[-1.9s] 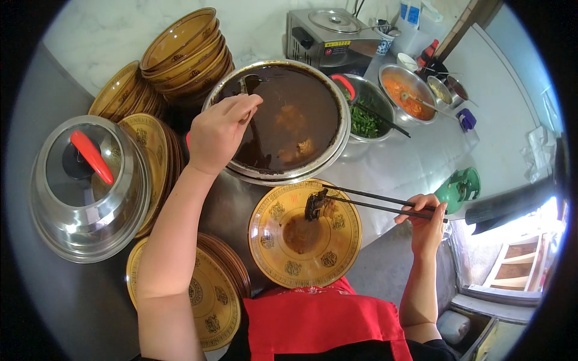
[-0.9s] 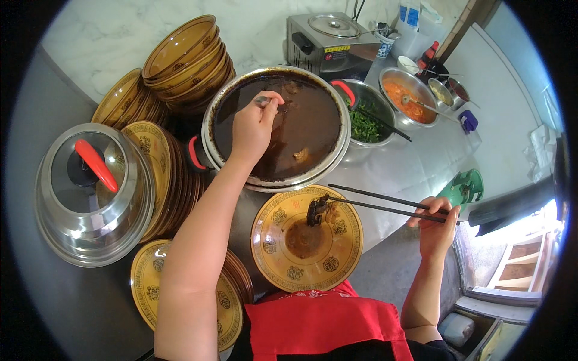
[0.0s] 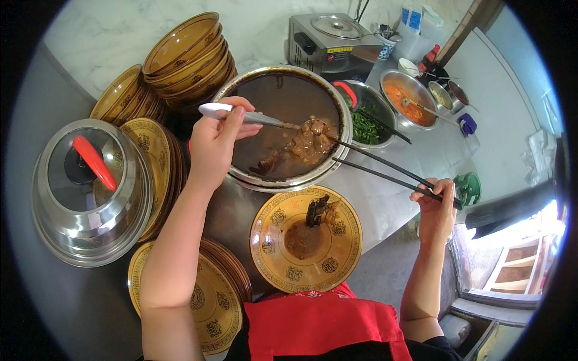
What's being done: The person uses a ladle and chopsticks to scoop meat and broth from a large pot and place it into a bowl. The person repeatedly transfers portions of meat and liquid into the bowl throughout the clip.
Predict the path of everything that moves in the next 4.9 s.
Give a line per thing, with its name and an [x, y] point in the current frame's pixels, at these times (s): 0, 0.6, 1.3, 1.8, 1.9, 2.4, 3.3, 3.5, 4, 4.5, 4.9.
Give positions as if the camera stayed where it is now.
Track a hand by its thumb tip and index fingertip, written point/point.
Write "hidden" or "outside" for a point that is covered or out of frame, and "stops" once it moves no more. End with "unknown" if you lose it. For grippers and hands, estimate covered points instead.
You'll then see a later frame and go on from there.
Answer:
metal ladle: [264, 120] [246, 126] [246, 131] [249, 132] [249, 132] [251, 134] [253, 135] [253, 135] [258, 132] [254, 133] [280, 118]
pair of black chopsticks: [394, 173] [383, 166] [380, 168] [381, 168] [382, 166] [380, 171] [382, 171] [386, 172] [384, 218] stops
left hand: [238, 106]/[248, 107] [211, 115]/[224, 114] [215, 120]/[228, 119] [220, 124]/[233, 122] [221, 125]/[233, 122] [221, 127]/[235, 125] [223, 131]/[236, 127] [223, 131]/[236, 127] [223, 129]/[236, 125] [226, 132]/[238, 127] [265, 146]/[269, 141]
right hand: [453, 184]/[437, 191] [447, 180]/[423, 181] [438, 173]/[416, 177] [439, 172]/[417, 179] [441, 173]/[420, 179] [436, 177]/[415, 183] [433, 175]/[415, 181] [443, 180]/[426, 185] [417, 218]/[406, 223] [414, 216]/[409, 221] [419, 206]/[413, 213]

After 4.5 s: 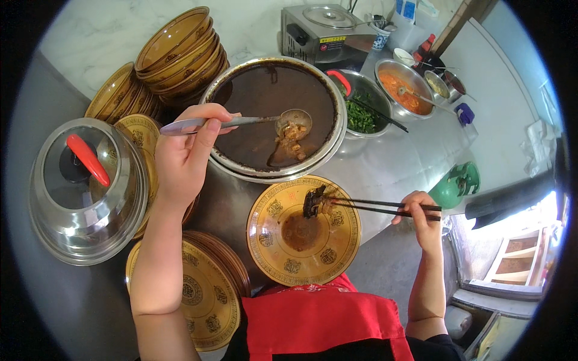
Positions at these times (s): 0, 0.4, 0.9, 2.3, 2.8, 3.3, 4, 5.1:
metal ladle: [244, 120] [270, 104] [274, 97] [244, 95] [240, 134] [209, 125] [207, 119] [213, 114]
pair of black chopsticks: [383, 207] [381, 203] [376, 198] [375, 200] [378, 200] [380, 200] [359, 168] [322, 172]
left hand: [215, 120]/[228, 115] [255, 133]/[259, 128] [264, 122]/[267, 115] [239, 123]/[248, 114] [239, 137]/[244, 134] [206, 114]/[213, 117] [193, 96]/[203, 101] [202, 78]/[207, 81]
right hand: [413, 203]/[408, 209] [418, 194]/[412, 201] [415, 189]/[408, 196] [426, 190]/[406, 198] [431, 191]/[412, 199] [450, 188]/[426, 198] [443, 169]/[408, 173] [384, 166]/[365, 179]

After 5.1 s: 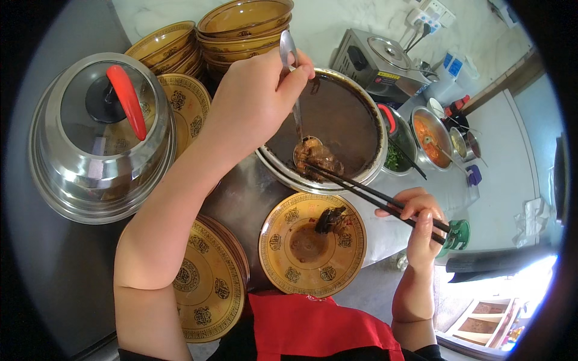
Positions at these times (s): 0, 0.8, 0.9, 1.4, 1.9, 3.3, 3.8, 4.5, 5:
pair of black chopsticks: [375, 199] [391, 184] [392, 185] [384, 196] [391, 184] [409, 166] [409, 166] [410, 167] [407, 238]
left hand: [303, 72]/[301, 76] [296, 80]/[302, 82] [294, 78]/[299, 81] [290, 75]/[297, 80] [290, 74]/[297, 80] [287, 72]/[292, 76] [287, 72]/[294, 77] [290, 77]/[297, 82] [283, 74]/[290, 75]
right hand: [430, 208]/[406, 214] [445, 198]/[428, 201] [445, 201]/[425, 204] [442, 223]/[410, 214] [447, 202]/[429, 204] [462, 197]/[448, 199] [462, 196]/[448, 196] [469, 201]/[455, 202] [457, 251]/[444, 257]

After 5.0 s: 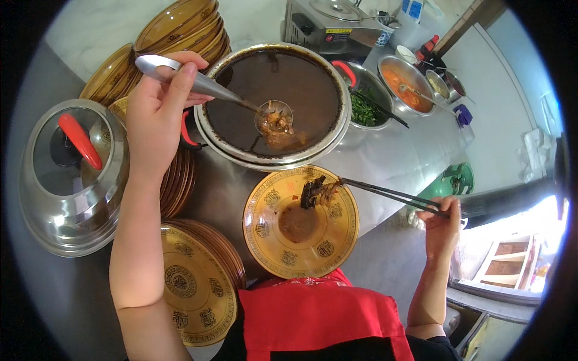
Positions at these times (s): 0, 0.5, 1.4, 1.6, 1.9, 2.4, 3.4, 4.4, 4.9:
metal ladle: [219, 92] [226, 87] [242, 82] [246, 100] [248, 79] [271, 86] [258, 98] [261, 106] [263, 109]
pair of black chopsticks: [397, 196] [385, 198] [377, 195] [377, 195] [377, 196] [382, 200] [387, 152] [383, 139] [376, 132]
left hand: [189, 64]/[201, 62] [197, 64]/[210, 59] [243, 113]/[257, 101] [249, 101]/[253, 93] [256, 76]/[255, 74] [281, 85]/[283, 86] [231, 86]/[239, 88] [242, 107]/[249, 107] [247, 115]/[252, 112]
right hand: [458, 200]/[444, 209] [434, 194]/[413, 204] [430, 192]/[411, 202] [430, 193]/[411, 202] [431, 194]/[411, 203] [437, 196]/[418, 208] [457, 174]/[425, 172] [444, 150]/[423, 156] [435, 138]/[413, 144]

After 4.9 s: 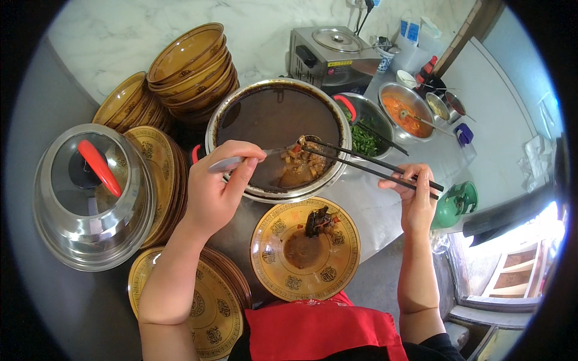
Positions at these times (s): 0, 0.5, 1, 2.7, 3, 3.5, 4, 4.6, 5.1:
metal ladle: [268, 153] [270, 154] [260, 147] [258, 144] [256, 143] [255, 142] [257, 143] stops
pair of black chopsticks: [372, 166] [378, 158] [382, 154] [372, 171] [377, 166] [383, 158] [384, 154] [389, 212] [381, 215]
left hand: [254, 159]/[259, 156] [254, 160]/[258, 158] [239, 147]/[247, 145] [237, 139]/[248, 137] [234, 137]/[243, 134] stops
right hand: [427, 168]/[407, 176] [429, 152]/[411, 165] [433, 155]/[419, 164] [402, 185]/[397, 190] [416, 177]/[407, 181] [435, 162]/[418, 171] [437, 156]/[423, 164] [434, 201]/[424, 212] [421, 204]/[412, 214]

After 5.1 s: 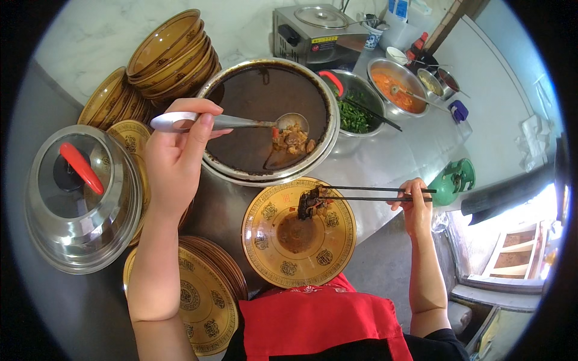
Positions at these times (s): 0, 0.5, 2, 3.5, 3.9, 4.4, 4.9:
metal ladle: [235, 122] [236, 122] [240, 122] [246, 96] [245, 101] [261, 99] [257, 117]
pair of black chopsticks: [376, 194] [360, 165] [381, 205] hidden [372, 155] [380, 151] [389, 149]
left hand: [206, 115]/[218, 111] [214, 115]/[225, 108] [216, 117]/[227, 112] [246, 124]/[255, 114] [252, 109]/[255, 103] [269, 99]/[271, 97] [255, 113]/[260, 116]
right hand: [417, 181]/[409, 192] [450, 182]/[407, 179] [437, 203]/[406, 207] unknown

